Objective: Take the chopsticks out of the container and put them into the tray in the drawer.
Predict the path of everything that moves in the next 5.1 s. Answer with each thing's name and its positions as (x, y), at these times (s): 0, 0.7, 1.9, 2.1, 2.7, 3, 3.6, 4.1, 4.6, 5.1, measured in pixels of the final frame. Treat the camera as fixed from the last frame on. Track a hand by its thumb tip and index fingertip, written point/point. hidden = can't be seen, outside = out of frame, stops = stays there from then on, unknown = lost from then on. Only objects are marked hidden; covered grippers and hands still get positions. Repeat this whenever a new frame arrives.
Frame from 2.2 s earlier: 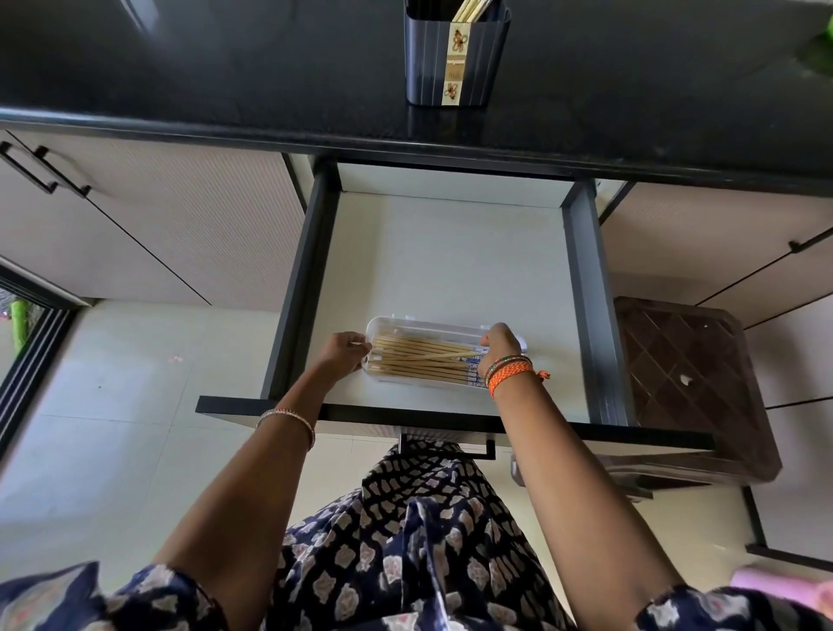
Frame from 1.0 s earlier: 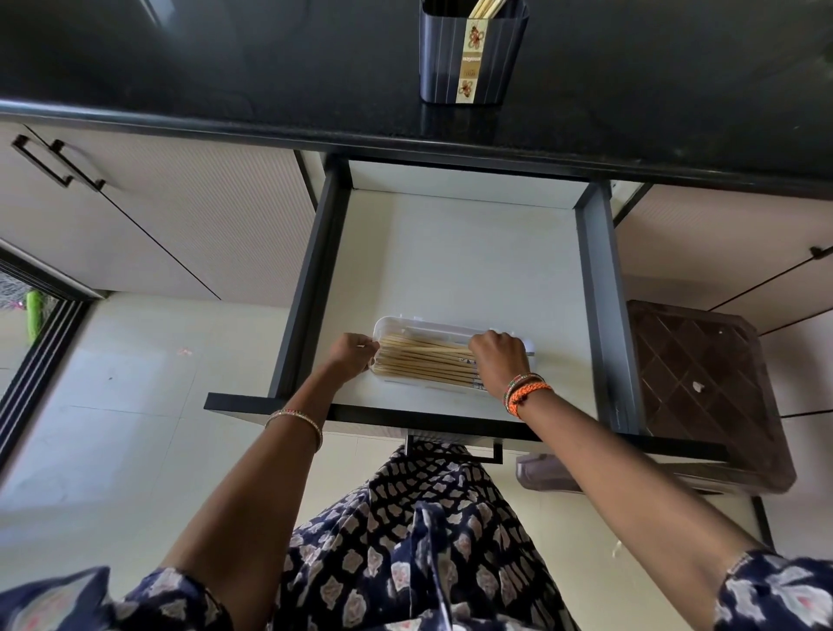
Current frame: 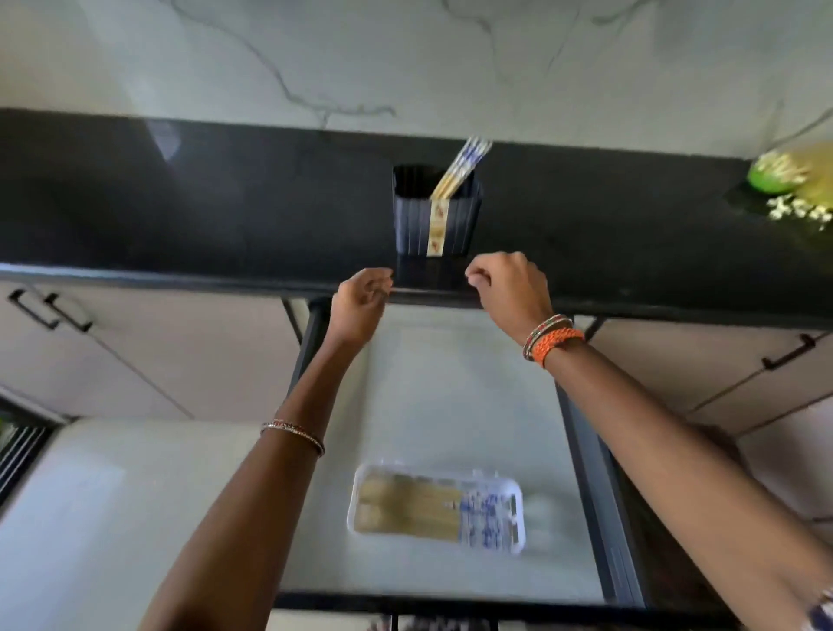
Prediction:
pair of wooden chopsticks with blue ends: hidden (458, 180) (508, 263) (472, 417) (439, 488) (437, 489) hidden hidden hidden hidden
pair of wooden chopsticks with blue ends: hidden hidden hidden hidden hidden hidden hidden (458, 171) (458, 171) (549, 139)
left hand: (384, 289)/(391, 276) (404, 200)/(408, 198) (389, 335)/(398, 321) (354, 435)/(363, 419) (352, 500)/(361, 495) (352, 498)/(357, 483) (396, 273)/(394, 259) (412, 201)/(413, 194) (410, 199)/(414, 196) (397, 221)/(411, 195)
right hand: (478, 274)/(470, 277) (482, 143)/(484, 145) (594, 291)/(598, 282) (544, 436)/(547, 431) (506, 501)/(504, 489) (510, 503)/(496, 482) (515, 252)/(501, 252) (466, 156)/(468, 168) (464, 154)/(465, 154) (582, 119)/(578, 118)

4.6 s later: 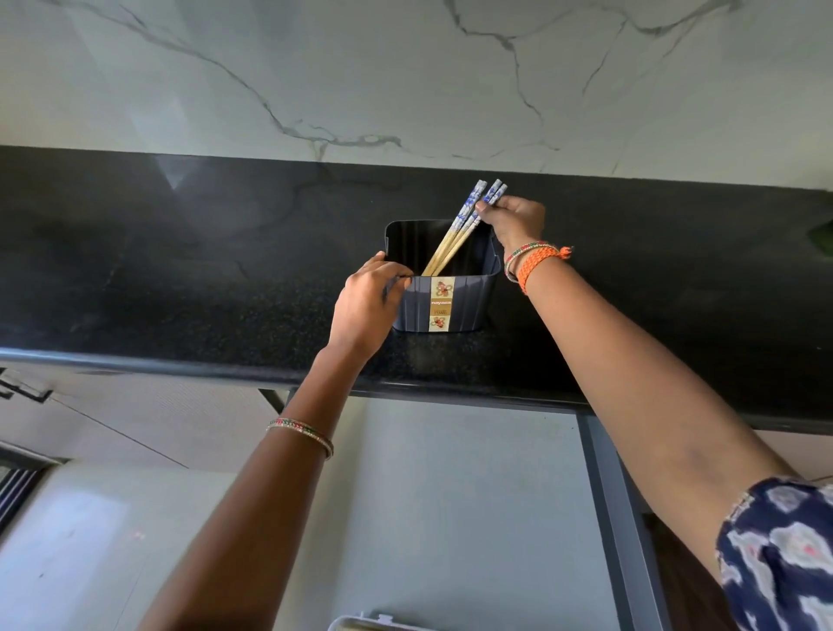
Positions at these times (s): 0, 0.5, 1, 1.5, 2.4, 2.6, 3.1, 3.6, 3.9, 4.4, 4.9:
pair of wooden chopsticks with blue ends: (469, 229) (594, 208) (495, 629) outside outside hidden hidden hidden hidden hidden hidden
pair of wooden chopsticks with blue ends: (453, 229) (453, 229) (453, 229) (453, 229) (453, 229) (453, 229) (453, 229) (464, 235) (479, 211) (485, 549) outside
left hand: (401, 279)/(408, 272) (379, 321)/(399, 283) (333, 630)/(345, 586) outside outside (313, 583)/(328, 548) (396, 280)/(394, 250) (400, 273)/(407, 264) (382, 282)/(395, 264) (319, 555)/(327, 515) outside
right hand: (476, 210)/(478, 207) (645, 184)/(638, 180) outside outside outside (486, 602)/(485, 607) (509, 231)/(513, 223) (485, 198)/(483, 198) (539, 167)/(537, 165) (556, 560)/(567, 574) outside

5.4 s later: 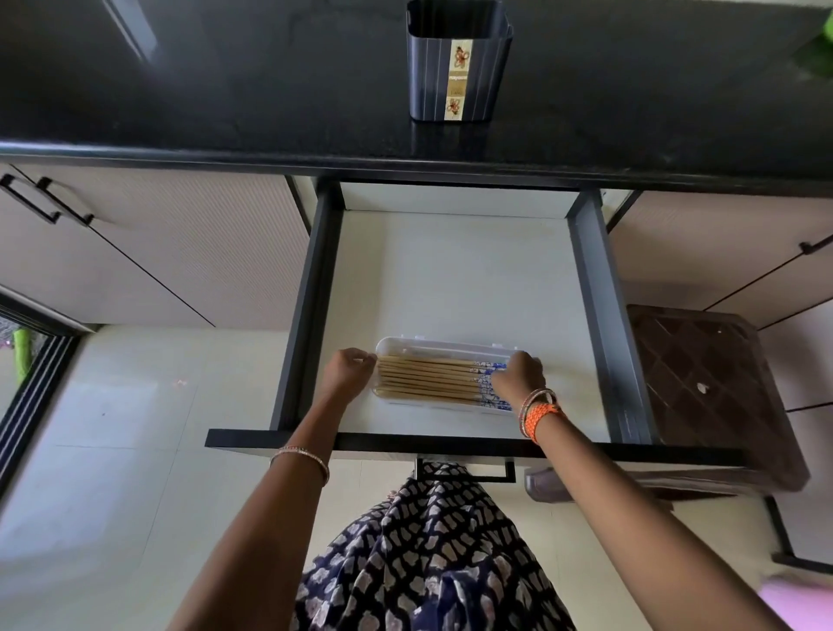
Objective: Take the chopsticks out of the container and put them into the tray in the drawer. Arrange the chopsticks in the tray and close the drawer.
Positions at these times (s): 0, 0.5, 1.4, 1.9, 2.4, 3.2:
kitchen drawer: (462, 323) (462, 323) (462, 323) (462, 323) (454, 254) (441, 228)
clear plastic tray: (450, 375) (454, 376) (456, 392) (472, 394) (472, 394) hidden
left hand: (373, 356)/(377, 366) (385, 353)/(387, 369) (380, 358)/(372, 359) (445, 440)/(456, 420) (444, 309)/(447, 297) (436, 199)/(429, 148)
right hand: (504, 377)/(507, 362) (451, 414)/(462, 337) (466, 432)/(457, 349) (525, 450)/(502, 442) (516, 315)/(497, 308) (511, 194)/(502, 178)

